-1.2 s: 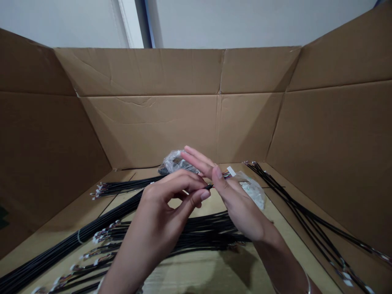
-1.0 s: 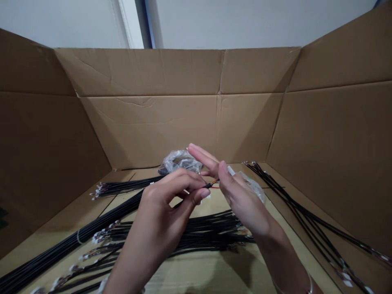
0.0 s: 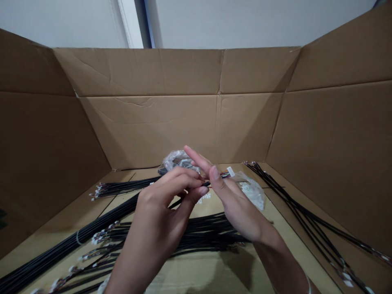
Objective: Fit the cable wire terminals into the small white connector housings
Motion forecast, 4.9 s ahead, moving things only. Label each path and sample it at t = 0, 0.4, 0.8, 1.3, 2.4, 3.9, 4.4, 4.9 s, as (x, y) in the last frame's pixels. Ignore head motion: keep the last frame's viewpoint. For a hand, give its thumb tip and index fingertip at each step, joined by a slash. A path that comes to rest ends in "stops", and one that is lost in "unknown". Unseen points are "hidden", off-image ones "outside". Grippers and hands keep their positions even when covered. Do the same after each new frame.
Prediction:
black cable with coloured wires and white connector: (176, 203) (174, 204) (166, 202) (166, 206) (164, 203) (161, 202) (167, 204) (163, 209)
left hand: (203, 186)/(210, 197) (203, 187)/(209, 197) (193, 182)/(201, 192) (193, 185)/(201, 194) (191, 183)/(199, 192) (187, 184)/(196, 196) (194, 191)/(200, 203) (196, 192)/(201, 203)
right hand: (204, 168)/(181, 148) (211, 162)/(188, 142) (209, 171)/(193, 156) (215, 166)/(218, 178) (213, 165)/(207, 171) (211, 167)/(196, 170) (208, 176)/(212, 192) (220, 182)/(224, 191)

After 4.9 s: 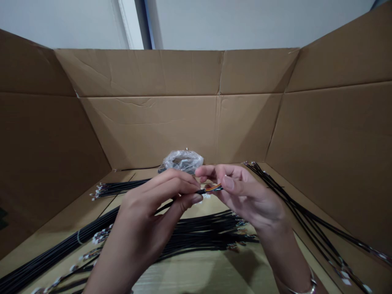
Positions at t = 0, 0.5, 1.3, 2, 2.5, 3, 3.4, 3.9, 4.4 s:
black cable with coloured wires and white connector: (164, 207) (160, 204) (163, 195) (151, 187) (155, 187) (164, 194) (170, 200) (176, 209) (221, 181)
left hand: (196, 191)/(202, 202) (193, 187)/(197, 197) (188, 181)/(193, 191) (172, 151)/(171, 154) (175, 154)/(176, 153) (171, 147)/(185, 158) (173, 208)/(166, 223) (153, 237)/(152, 251) (201, 206)/(200, 211)
right hand: (220, 181)/(224, 189) (218, 174)/(202, 179) (210, 168)/(210, 177) (193, 187)/(189, 194) (159, 224)/(155, 218) unknown

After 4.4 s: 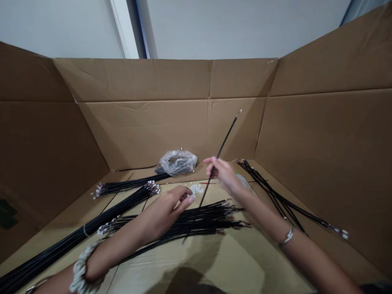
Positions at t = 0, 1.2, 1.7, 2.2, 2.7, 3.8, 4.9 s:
black cable with coloured wire terminals: hidden (169, 232) (153, 217) (152, 216) (153, 218) stops
left hand: (192, 196)/(191, 201) (208, 225)/(206, 217) (180, 199)/(179, 203) (175, 197)/(176, 202) (181, 200)/(178, 204) (180, 203)/(178, 207) (183, 205)/(181, 209)
right hand: (205, 158)/(202, 162) (219, 181)/(219, 176) (191, 193)/(192, 189) (192, 191)/(194, 188) (193, 193)/(194, 189) (191, 186)/(191, 182) unknown

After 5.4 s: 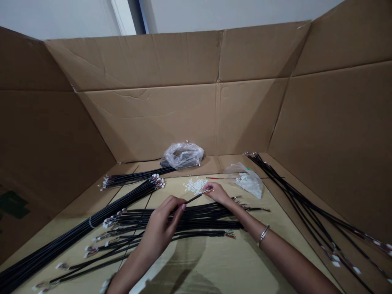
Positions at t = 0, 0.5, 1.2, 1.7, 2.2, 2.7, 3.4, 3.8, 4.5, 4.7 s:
black cable with coloured wire terminals: (157, 220) (157, 221) (158, 221) (157, 218) (179, 183) (177, 172) (172, 182) (167, 184) (162, 187) (164, 183)
small white connector housing: hidden hidden hidden (207, 185) (216, 144) (215, 153) hidden hidden hidden hidden
left hand: (188, 206)/(186, 209) (188, 206)/(187, 209) (189, 207)/(188, 210) (184, 202)/(185, 207) (205, 173)/(206, 177) (201, 162)/(203, 175) (198, 168)/(203, 182) (192, 168)/(197, 173) (188, 168)/(196, 171) (190, 168)/(199, 174)

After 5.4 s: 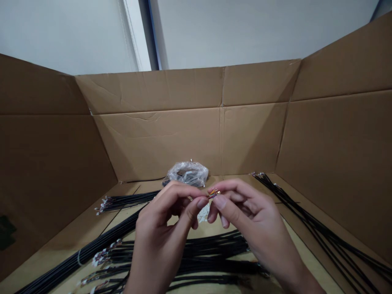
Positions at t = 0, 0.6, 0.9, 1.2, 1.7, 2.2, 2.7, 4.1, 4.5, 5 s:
left hand: (201, 196)/(210, 203) (200, 193)/(207, 204) (202, 195)/(210, 205) (206, 198)/(212, 208) (202, 195)/(205, 195) (197, 198)/(216, 204) (203, 194)/(213, 206) (206, 197)/(210, 212) (206, 197)/(209, 211) (208, 200)/(209, 214)
right hand: (210, 195)/(208, 198) (211, 193)/(213, 197) (210, 195)/(210, 198) (210, 196)/(212, 203) (210, 197)/(212, 203) (209, 197)/(211, 202) (209, 196)/(211, 204) stops

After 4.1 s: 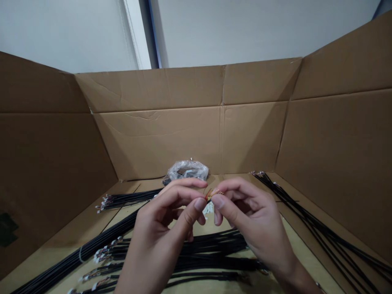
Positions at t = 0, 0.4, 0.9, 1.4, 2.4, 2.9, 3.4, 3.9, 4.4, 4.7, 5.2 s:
black cable with coloured wire terminals: (175, 216) (173, 215) (174, 215) (174, 215) (183, 221) (171, 217) (167, 203) (170, 212) (172, 220) stops
small white connector housing: hidden hidden hidden (211, 204) (210, 207) (213, 199) (216, 191) (218, 184) (214, 196) stops
left hand: (205, 195)/(210, 209) (205, 195)/(208, 208) (207, 198)/(208, 211) (191, 194)/(199, 206) (189, 209)/(208, 211) (193, 197)/(199, 208) (194, 183)/(192, 193) (202, 191)/(200, 203) (204, 197)/(203, 217) stops
right hand: (208, 196)/(211, 200) (207, 197)/(213, 203) (208, 197)/(210, 203) (216, 214)/(207, 213) (210, 221)/(207, 214) (205, 193)/(205, 196) (193, 190)/(199, 198) (217, 178)/(221, 192) (210, 189)/(206, 195) stops

